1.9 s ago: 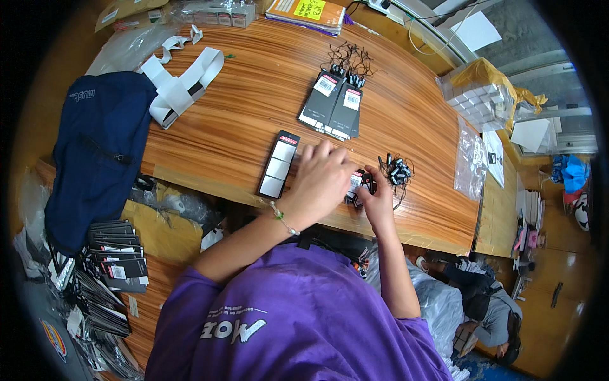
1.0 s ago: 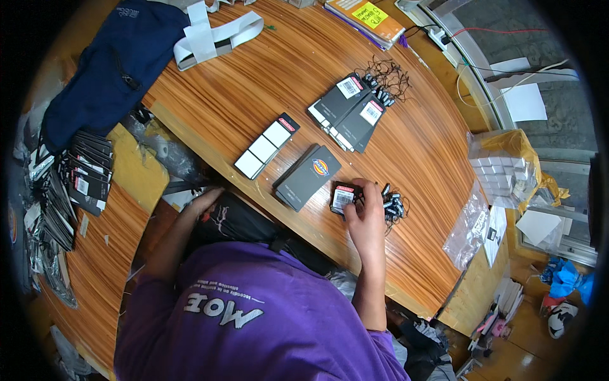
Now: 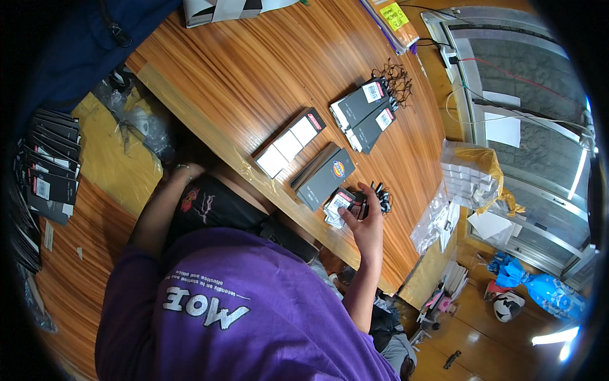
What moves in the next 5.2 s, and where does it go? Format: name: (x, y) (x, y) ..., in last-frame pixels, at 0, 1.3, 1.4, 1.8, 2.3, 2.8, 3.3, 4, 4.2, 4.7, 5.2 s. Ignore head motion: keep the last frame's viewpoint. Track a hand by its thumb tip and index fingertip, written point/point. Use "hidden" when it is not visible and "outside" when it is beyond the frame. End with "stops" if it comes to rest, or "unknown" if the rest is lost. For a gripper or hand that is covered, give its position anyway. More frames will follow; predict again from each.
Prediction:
stack of small barcode tags: (343, 206) (335, 220) (335, 219) (334, 217) (349, 214) (364, 207) (368, 208) (374, 225) (372, 224) (361, 220) (359, 226)
left hand: (215, 153)/(209, 139) (187, 173)/(190, 172) (192, 170)/(194, 168) (194, 167)/(195, 165) (197, 164)/(197, 161) (196, 167)/(196, 165) (213, 197)/(212, 176) (368, 222)/(362, 217) (371, 225)/(363, 218) (369, 211)/(364, 213) (369, 225)/(365, 218)
right hand: (342, 210)/(358, 187) (333, 230)/(351, 194) (331, 230)/(348, 196) (331, 226)/(343, 196) (349, 220)/(362, 194) (365, 213)/(371, 185) (357, 213)/(373, 189) (364, 237)/(390, 212) (361, 237)/(389, 208) (343, 237)/(368, 232) (342, 237)/(366, 234)

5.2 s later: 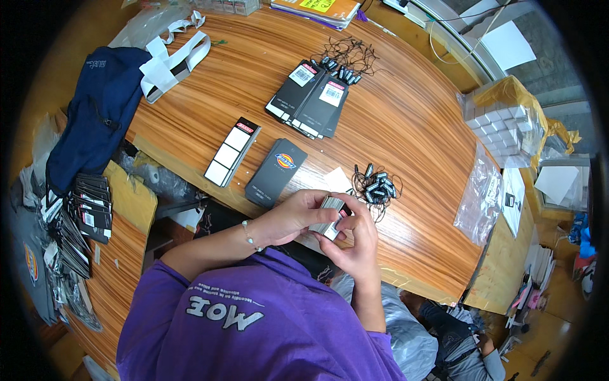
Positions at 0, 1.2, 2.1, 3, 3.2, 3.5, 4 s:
stack of small barcode tags: (331, 217) (297, 187) (316, 215) (316, 197) (308, 193) (315, 192) (315, 192)
white paper slip: (337, 180) (331, 234) hidden hidden hidden hidden hidden
left hand: (335, 213)/(346, 208) (304, 190)/(300, 165) (322, 215)/(317, 208) (267, 171)/(270, 141) (276, 169)/(276, 141) (290, 176)/(298, 145) (281, 169)/(287, 142)
right hand: (316, 234)/(341, 225) (336, 235)/(332, 228) (311, 233)/(335, 223) (309, 212)/(326, 200) (305, 202)/(328, 192) (317, 202)/(336, 179) (325, 196)/(333, 184)

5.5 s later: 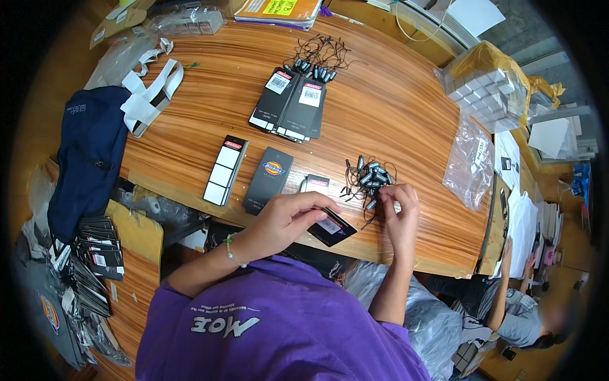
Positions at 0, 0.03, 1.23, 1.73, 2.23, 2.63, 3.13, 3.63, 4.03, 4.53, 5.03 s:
black Dickies hang tag with barcode label: (330, 227) (325, 227) (359, 246) (354, 248) (342, 188) (337, 190) (338, 193) (334, 196) hidden hidden hidden
black tag string with plastic seal: (372, 204) (370, 204) (395, 210) (386, 223) (354, 209) (356, 200) (358, 189) (357, 204) (353, 209) (357, 211) (356, 219)
left hand: (322, 215)/(332, 210) (318, 216)/(328, 210) (363, 235)/(375, 230) (359, 234)/(369, 232) (336, 178)/(345, 156) (336, 182)/(341, 161) (344, 191)/(352, 177) (346, 195)/(355, 183) (345, 199)/(354, 187) (346, 202)/(357, 191) (344, 215)/(357, 211)
right hand: (379, 197)/(381, 194) (378, 201)/(379, 196) (405, 207)/(416, 201) (456, 195)/(460, 187) (374, 187)/(375, 181) (353, 191)/(364, 182) (356, 194)/(369, 187) (357, 194)/(371, 187) (359, 193)/(374, 191) (365, 195)/(372, 185) (365, 206)/(363, 206)

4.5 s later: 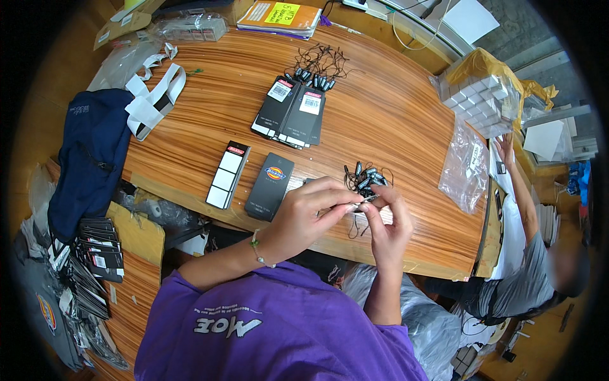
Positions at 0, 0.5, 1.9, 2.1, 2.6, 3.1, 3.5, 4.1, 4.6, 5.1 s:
black Dickies hang tag with barcode label: hidden hidden (417, 141) (398, 155) (343, 102) (331, 96) (351, 97) (379, 101) (362, 101) (338, 60)
black tag string with plastic seal: (358, 217) (356, 225) hidden (394, 74) (362, 62) (349, 62) (345, 47) (360, 75) (362, 76) (355, 50)
narrow tag with white panels: (226, 174) (226, 174) (248, 146) (315, 57) (334, 70) (330, 52) (332, 56) (336, 62) (339, 67) hidden
left hand: (347, 209)/(358, 198) (345, 221)/(357, 217) (235, 119)/(232, 106) (303, 48)/(304, 27) (351, 61)/(355, 47) (342, 64)/(349, 53) (322, 54)/(336, 46) (338, 64)/(347, 60) (359, 97)/(353, 73) (342, 47)/(341, 52)
right hand: (365, 202)/(372, 192) (365, 212)/(364, 213) (425, 99)/(426, 98) (401, 77)/(402, 76) (366, 67)/(376, 59) (358, 64)/(368, 55) (349, 54)/(349, 45) (454, 69)/(446, 67) (448, 66)/(444, 59) (375, 63)/(377, 47)

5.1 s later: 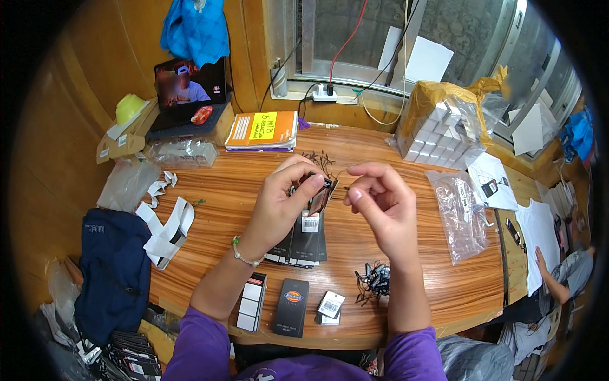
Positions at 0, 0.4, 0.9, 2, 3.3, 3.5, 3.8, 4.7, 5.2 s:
black Dickies hang tag with barcode label: (321, 197) (327, 218) hidden (330, 245) (313, 245) (321, 236) (328, 214) (306, 231) (307, 234)
black tag string with plastic seal: (333, 182) (330, 196) (317, 186) (305, 206) (328, 213) (328, 196) (342, 170) (319, 188) (314, 189)
left hand: (322, 182)/(322, 184) (322, 183)/(322, 187) (311, 184)/(310, 189) (307, 203)/(295, 216) (327, 212)/(325, 218) (322, 200)/(316, 193) (332, 193)/(324, 162) (312, 221)/(305, 203) (299, 234)/(289, 208)
right hand: (354, 192)/(352, 174) (344, 194)/(347, 180) (335, 192)/(340, 179) (315, 226)/(322, 220) (331, 211)/(328, 209) (323, 205)/(320, 213) (357, 166)/(340, 178) (329, 143)/(323, 151) (319, 152)/(315, 153)

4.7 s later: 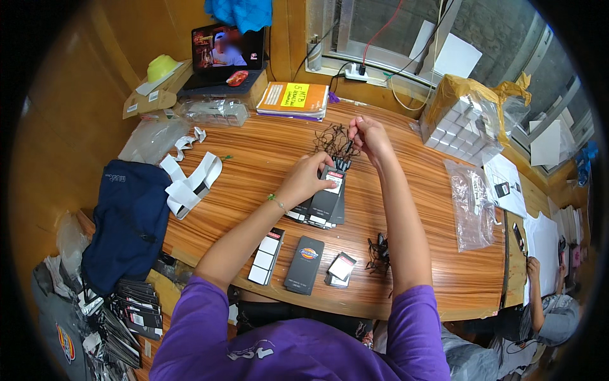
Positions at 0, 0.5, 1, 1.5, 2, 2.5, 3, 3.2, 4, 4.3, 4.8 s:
black Dickies hang tag with barcode label: (304, 265) (304, 265) (304, 265) (300, 265) (325, 276) (336, 279) (344, 277) (336, 271) (322, 284) (317, 269) (299, 221)
black tag string with plastic seal: hidden hidden hidden hidden (391, 243) (405, 234) (358, 247) (349, 242) (337, 244) (358, 260) (322, 229)
left hand: (334, 186)/(329, 168) (321, 194)/(315, 169) (304, 266)/(306, 234) (305, 256)/(307, 238) (324, 269)/(330, 252) (334, 270)/(342, 257) (345, 272)/(352, 263) (340, 266)/(349, 255) (334, 279)/(345, 269) (328, 262)/(338, 252) (300, 219)/(302, 204)
right hand: (358, 117)/(351, 123) (346, 125)/(342, 126) (352, 233)/(356, 226) (346, 267)/(349, 254) (394, 245)/(393, 239) (408, 233)/(410, 231) (368, 244)/(363, 233) (354, 246)/(366, 228) (349, 250)/(337, 245) (380, 221)/(371, 225) (325, 231)/(327, 234)

